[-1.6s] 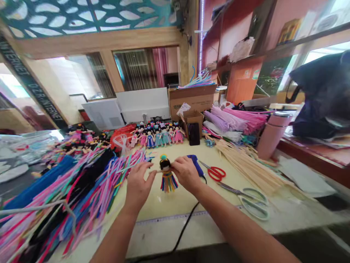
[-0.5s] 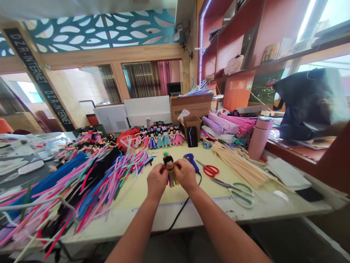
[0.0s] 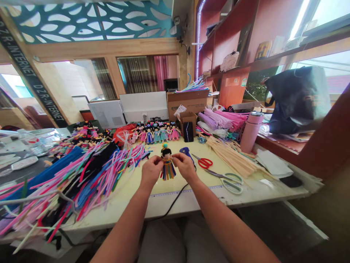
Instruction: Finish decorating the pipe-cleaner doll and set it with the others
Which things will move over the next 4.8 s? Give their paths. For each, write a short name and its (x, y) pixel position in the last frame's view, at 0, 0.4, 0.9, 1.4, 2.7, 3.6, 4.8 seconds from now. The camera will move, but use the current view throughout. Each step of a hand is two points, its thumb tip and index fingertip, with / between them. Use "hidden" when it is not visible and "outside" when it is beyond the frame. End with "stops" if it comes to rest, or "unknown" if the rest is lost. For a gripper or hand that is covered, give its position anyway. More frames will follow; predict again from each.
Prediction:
pipe-cleaner doll with rainbow-striped skirt: (167, 162) (166, 159) (164, 159) (163, 158) (174, 152) (167, 148) (172, 151)
left hand: (163, 162)/(164, 163) (162, 157)/(161, 159) (165, 163)/(164, 161) (163, 161)/(163, 158) (170, 163)/(167, 155) (167, 153)/(164, 151) (170, 154)/(167, 154)
right hand: (174, 158)/(172, 158) (168, 168)/(169, 160) (166, 165)/(167, 159) (176, 156)/(175, 155) (172, 153)/(172, 151) (171, 150)/(174, 147) (173, 149)/(175, 145)

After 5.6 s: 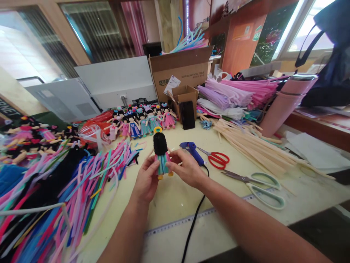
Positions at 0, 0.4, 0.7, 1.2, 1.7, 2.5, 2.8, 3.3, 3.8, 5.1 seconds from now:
pipe-cleaner doll with rainbow-striped skirt: (161, 153) (161, 151) (162, 154) (159, 157) (160, 156) (171, 159) (172, 160) (174, 160) (160, 155) (159, 155)
left hand: (161, 161)/(158, 158) (159, 158)/(160, 158) (162, 159)/(166, 158) (159, 158)/(166, 159) (162, 161)/(165, 156) (173, 169)/(173, 162) (174, 171)/(174, 165) (175, 170)/(174, 165) (164, 162)/(164, 158) (165, 165)/(166, 158)
right hand: (166, 164)/(168, 160) (167, 165)/(168, 160) (167, 166)/(166, 158) (175, 156)/(173, 156) (169, 166)/(172, 163) (170, 160)/(169, 156) (171, 161)/(170, 157) (171, 159)/(170, 156) (177, 153)/(174, 149) (170, 169)/(175, 170)

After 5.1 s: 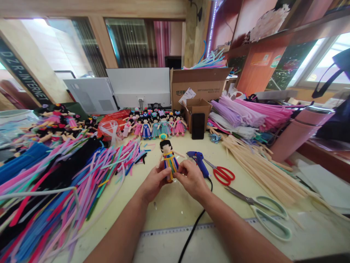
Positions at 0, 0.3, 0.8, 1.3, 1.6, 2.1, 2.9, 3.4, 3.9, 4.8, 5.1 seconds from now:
pipe-cleaner doll with rainbow-striped skirt: (168, 158) (165, 157) (167, 157) (175, 156) (183, 156) (179, 161) (176, 158) (175, 159) (171, 161) (169, 160) (169, 159)
left hand: (173, 168)/(174, 162) (172, 169)/(171, 163) (174, 169)/(172, 161) (179, 173)/(177, 158) (168, 165)/(167, 155) (174, 172)/(175, 164) (170, 165)/(170, 161) (171, 165)/(171, 161) (174, 170)/(172, 162) (171, 168)/(169, 159) (171, 168)/(169, 159)
right hand: (176, 173)/(181, 175) (176, 169)/(178, 172) (178, 168)/(176, 164) (173, 172)/(177, 156) (182, 165)/(179, 158) (180, 171)/(176, 163) (178, 165)/(178, 162) (179, 167)/(177, 163) (176, 168)/(173, 162) (178, 163)/(173, 159) (178, 162)/(173, 159)

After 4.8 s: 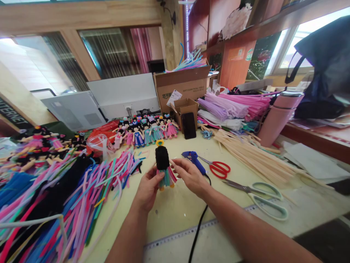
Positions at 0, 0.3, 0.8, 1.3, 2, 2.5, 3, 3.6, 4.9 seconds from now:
pipe-cleaner doll with rainbow-striped skirt: (164, 165) (163, 164) (161, 164) (168, 167) (179, 171) (179, 171) (170, 167) (169, 167) (157, 158)
left hand: (167, 173)/(164, 165) (166, 173)/(164, 164) (162, 170)/(161, 168) (168, 173)/(166, 167) (176, 176)/(172, 171) (176, 176)/(172, 171) (169, 173)/(165, 167) (168, 171)/(165, 168) (153, 163)/(157, 163)
right hand: (174, 166)/(169, 163) (173, 166)/(168, 164) (173, 168)/(168, 167) (175, 163)/(169, 167) (188, 154)/(185, 150) (189, 153)/(185, 153) (190, 153)/(186, 147) (175, 165)/(177, 168) (159, 169)/(158, 161)

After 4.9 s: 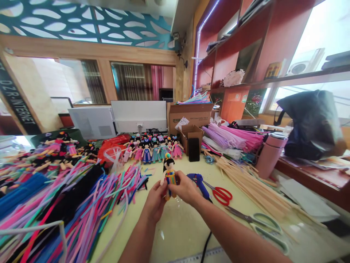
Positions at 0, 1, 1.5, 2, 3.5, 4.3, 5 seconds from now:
pipe-cleaner doll with rainbow-striped skirt: (170, 175) (174, 148) (175, 147) (173, 149) (173, 141) (162, 181) (166, 189)
left hand: (168, 179)/(169, 179) (156, 181)/(158, 188) (156, 180)/(158, 188) (156, 181)/(158, 188) (157, 180)/(158, 186) (162, 184)/(163, 185) (166, 188)/(161, 193)
right hand: (170, 186)/(170, 179) (175, 148)/(179, 147) (175, 147)/(179, 145) (172, 150)/(175, 148) (171, 146)/(177, 143) (167, 193)/(164, 191) (169, 200)/(169, 197)

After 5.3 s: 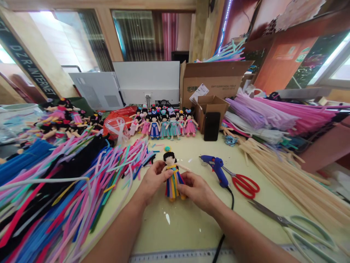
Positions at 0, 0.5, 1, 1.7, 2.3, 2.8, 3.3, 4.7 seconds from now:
pipe-cleaner doll with rainbow-striped skirt: (172, 174) (175, 180) (176, 191) (178, 197) (178, 198) (178, 201) (176, 200) (198, 218)
left hand: (174, 170)/(169, 166) (175, 171)/(171, 171) (172, 179)/(172, 182) (94, 193)/(98, 191) (110, 210)/(119, 195) outside outside unknown
right hand: (175, 188)/(175, 183) (177, 188)/(177, 183) (183, 189)/(194, 200) (177, 191)/(187, 201) (175, 193)/(185, 203) (175, 195)/(185, 202) (175, 194)/(186, 203) outside/(142, 261)

